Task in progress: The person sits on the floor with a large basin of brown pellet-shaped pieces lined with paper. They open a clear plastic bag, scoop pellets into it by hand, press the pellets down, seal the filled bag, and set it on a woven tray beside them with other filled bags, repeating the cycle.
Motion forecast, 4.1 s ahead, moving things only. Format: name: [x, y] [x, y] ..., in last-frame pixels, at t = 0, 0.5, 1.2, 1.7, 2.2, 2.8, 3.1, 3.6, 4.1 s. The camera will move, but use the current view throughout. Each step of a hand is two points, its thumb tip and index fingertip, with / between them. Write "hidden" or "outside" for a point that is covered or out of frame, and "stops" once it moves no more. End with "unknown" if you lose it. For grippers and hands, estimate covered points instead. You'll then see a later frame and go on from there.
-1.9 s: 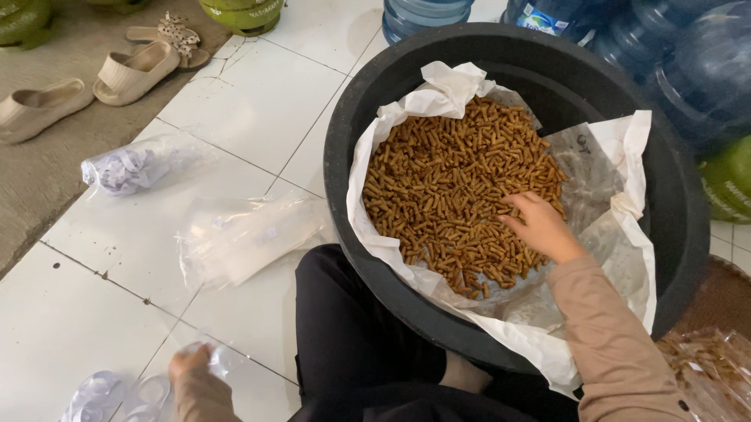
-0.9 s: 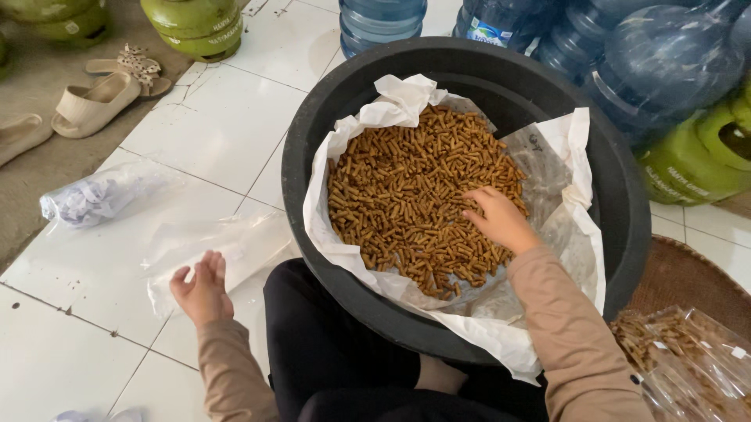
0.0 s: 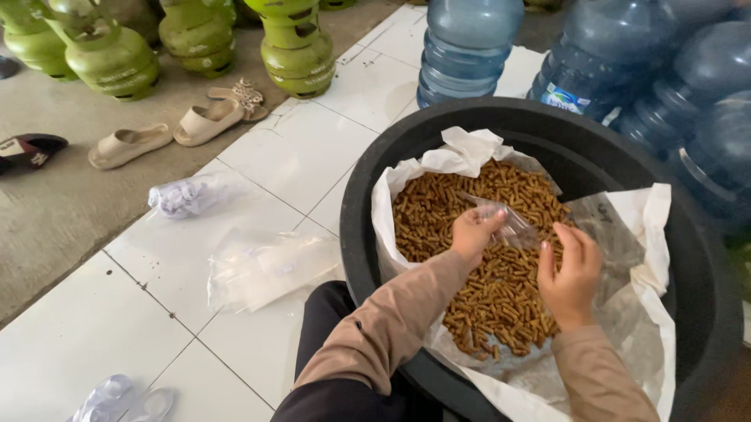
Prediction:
clear plastic bag with white label: [502, 223] [491, 219] [498, 210] [534, 222] [530, 222] [583, 233] [527, 256] [463, 206] [485, 215]
left hand: [505, 210]/[503, 205] [508, 205]/[491, 206] [475, 200]/[501, 197] [504, 223]/[522, 225] [514, 232]/[532, 244] [562, 279]/[568, 254] [542, 248]/[522, 224] [439, 180]/[418, 191] [448, 192]/[448, 203]
right hand: [547, 244]/[557, 224] [519, 259]/[515, 244] [519, 258]/[519, 237] [525, 263]/[524, 235] [522, 256]/[517, 228] [552, 248]/[586, 209] [512, 252]/[515, 217] [547, 263]/[566, 262] [460, 298]/[491, 274]

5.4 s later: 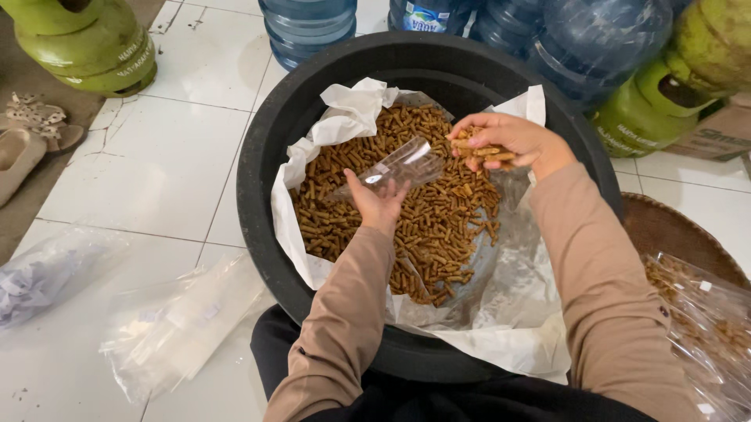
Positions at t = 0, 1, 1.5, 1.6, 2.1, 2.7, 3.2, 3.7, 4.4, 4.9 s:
handful of brown pellets: [481, 148] [382, 186] [383, 188] [382, 187] [377, 185] [378, 185] hidden hidden hidden hidden
left hand: [348, 170]/[361, 180] [347, 173]/[372, 171] [350, 171]/[366, 176] [349, 171]/[364, 178] [346, 171]/[366, 173] [343, 172]/[367, 169] [341, 176]/[374, 169] [340, 167]/[362, 150] [363, 162]/[374, 159] [366, 160]/[377, 156]
right hand: [468, 142]/[451, 137] [455, 70]/[443, 82] [374, 231]/[392, 194] [371, 245]/[378, 214] [381, 226]/[384, 209] [448, 99]/[449, 99] [425, 110]/[422, 115] [445, 151]/[442, 146] [443, 263]/[442, 233] [431, 280]/[431, 270]

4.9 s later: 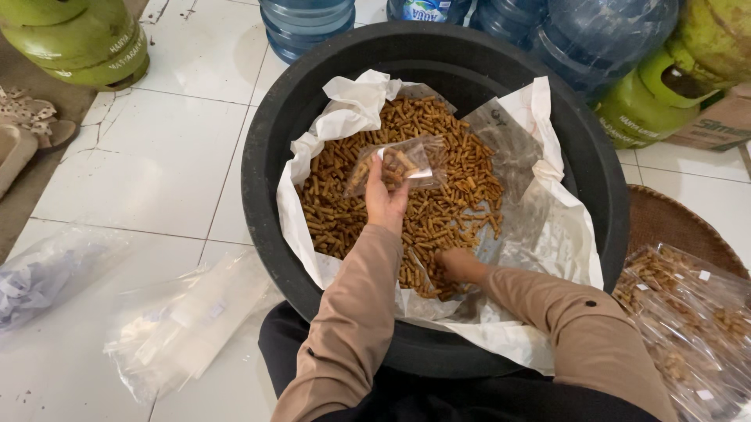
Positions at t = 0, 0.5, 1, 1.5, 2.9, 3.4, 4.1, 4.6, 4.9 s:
clear plastic bag with white label: [397, 166] [407, 172] [637, 201] [632, 345] hidden [613, 348] [613, 348] [613, 348] hidden
small golden snack piece: hidden hidden hidden hidden [557, 155] outside hidden hidden hidden
left hand: [370, 154]/[381, 150] [383, 168]/[396, 160] [484, 259]/[477, 232] [436, 270]/[430, 241] [451, 280]/[442, 259] [427, 301]/[439, 278] [413, 295]/[419, 270] [492, 245]/[488, 237] [234, 249]/[227, 243]
right hand: [436, 274]/[435, 264] [446, 166]/[447, 156] [652, 251]/[676, 195] [631, 365]/[624, 325] [547, 162]/[552, 151] outside outside outside [553, 217]/[570, 206]

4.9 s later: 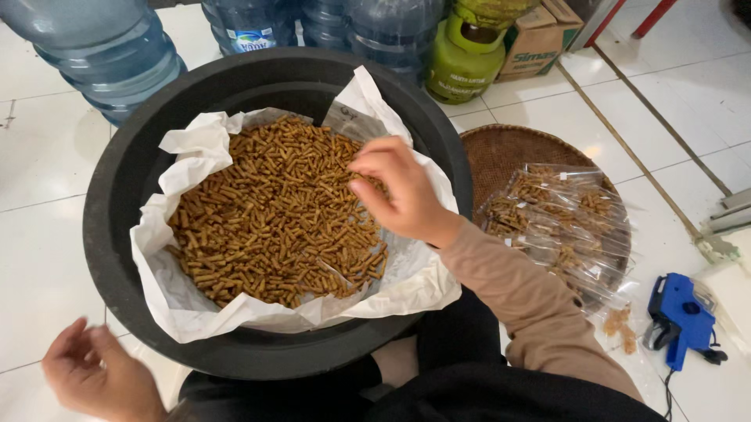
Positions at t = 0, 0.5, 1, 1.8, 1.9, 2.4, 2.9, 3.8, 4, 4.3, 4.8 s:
clear plastic bag with white label: hidden hidden hidden outside outside [288, 92] [265, 152] [256, 200] [255, 185] [270, 168] [345, 183]
left hand: [101, 335]/[89, 332] [178, 338]/[97, 359] [150, 359]/[72, 378] outside outside [247, 137]/[249, 132] [260, 178]/[259, 172] [285, 180]/[275, 191] [296, 188]/[265, 177] [299, 192]/[272, 162] [320, 173]/[281, 157]
right hand: [357, 184]/[359, 171] [341, 253]/[327, 231] [339, 250]/[328, 232] [334, 248]/[324, 231] [331, 248]/[320, 231] [330, 244]/[322, 226] [333, 257]/[321, 240] [313, 219]/[291, 201] [314, 202]/[299, 178] [310, 197]/[297, 173] [324, 161]/[317, 144]

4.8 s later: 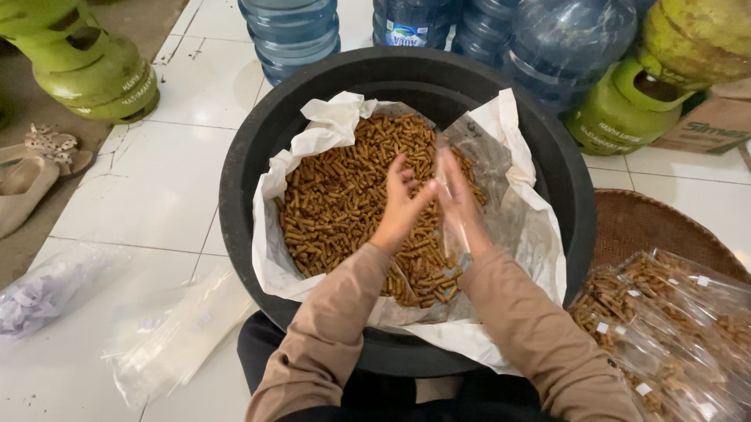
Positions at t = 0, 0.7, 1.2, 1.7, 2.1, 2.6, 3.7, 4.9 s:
clear plastic bag with white label: [453, 199] [344, 166] [359, 164] [364, 160] [366, 158] [370, 160] [346, 141] [362, 145]
handful of brown pellets: hidden hidden hidden hidden hidden [423, 118] [332, 164] [346, 168]
left hand: [435, 183]/[401, 153] [289, 154]/[284, 148] [303, 162]/[321, 163] [311, 169]/[332, 169] [312, 170]/[339, 163] [318, 175]/[339, 171] [299, 166]/[326, 152] [314, 168]/[337, 157]
right hand: [442, 172]/[440, 152] [404, 145]/[399, 141] [335, 245]/[347, 213] [351, 237]/[350, 209] [370, 239]/[364, 224] [423, 98]/[413, 97] [348, 207]/[364, 179] [401, 130]/[399, 125]

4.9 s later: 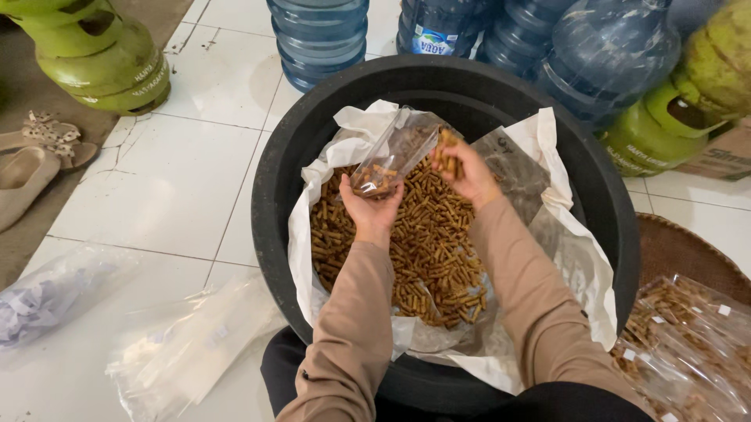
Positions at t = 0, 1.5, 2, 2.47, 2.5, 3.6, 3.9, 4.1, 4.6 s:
clear plastic bag with white label: [394, 156] [402, 156] [406, 157] [412, 162] [411, 161] [483, 219] [738, 247] outside [655, 355]
handful of brown pellets: [447, 156] [389, 174] hidden hidden hidden hidden hidden hidden hidden
handful of brown pellets: hidden hidden [476, 130] [469, 136] [461, 144] hidden hidden hidden hidden
left hand: [343, 178]/[366, 166] [347, 179]/[371, 164] [350, 180]/[376, 164] [357, 183]/[382, 168] [357, 183]/[383, 167] [470, 211]/[477, 207] [479, 246]/[475, 245] [423, 279]/[412, 256] [439, 264]/[445, 235]
right hand: [441, 145]/[438, 139] [430, 254]/[415, 226] [465, 139]/[457, 124] [430, 114]/[435, 108] [429, 111]/[435, 106] [496, 255]/[492, 220] [722, 295]/outside outside [630, 353]/[615, 315]

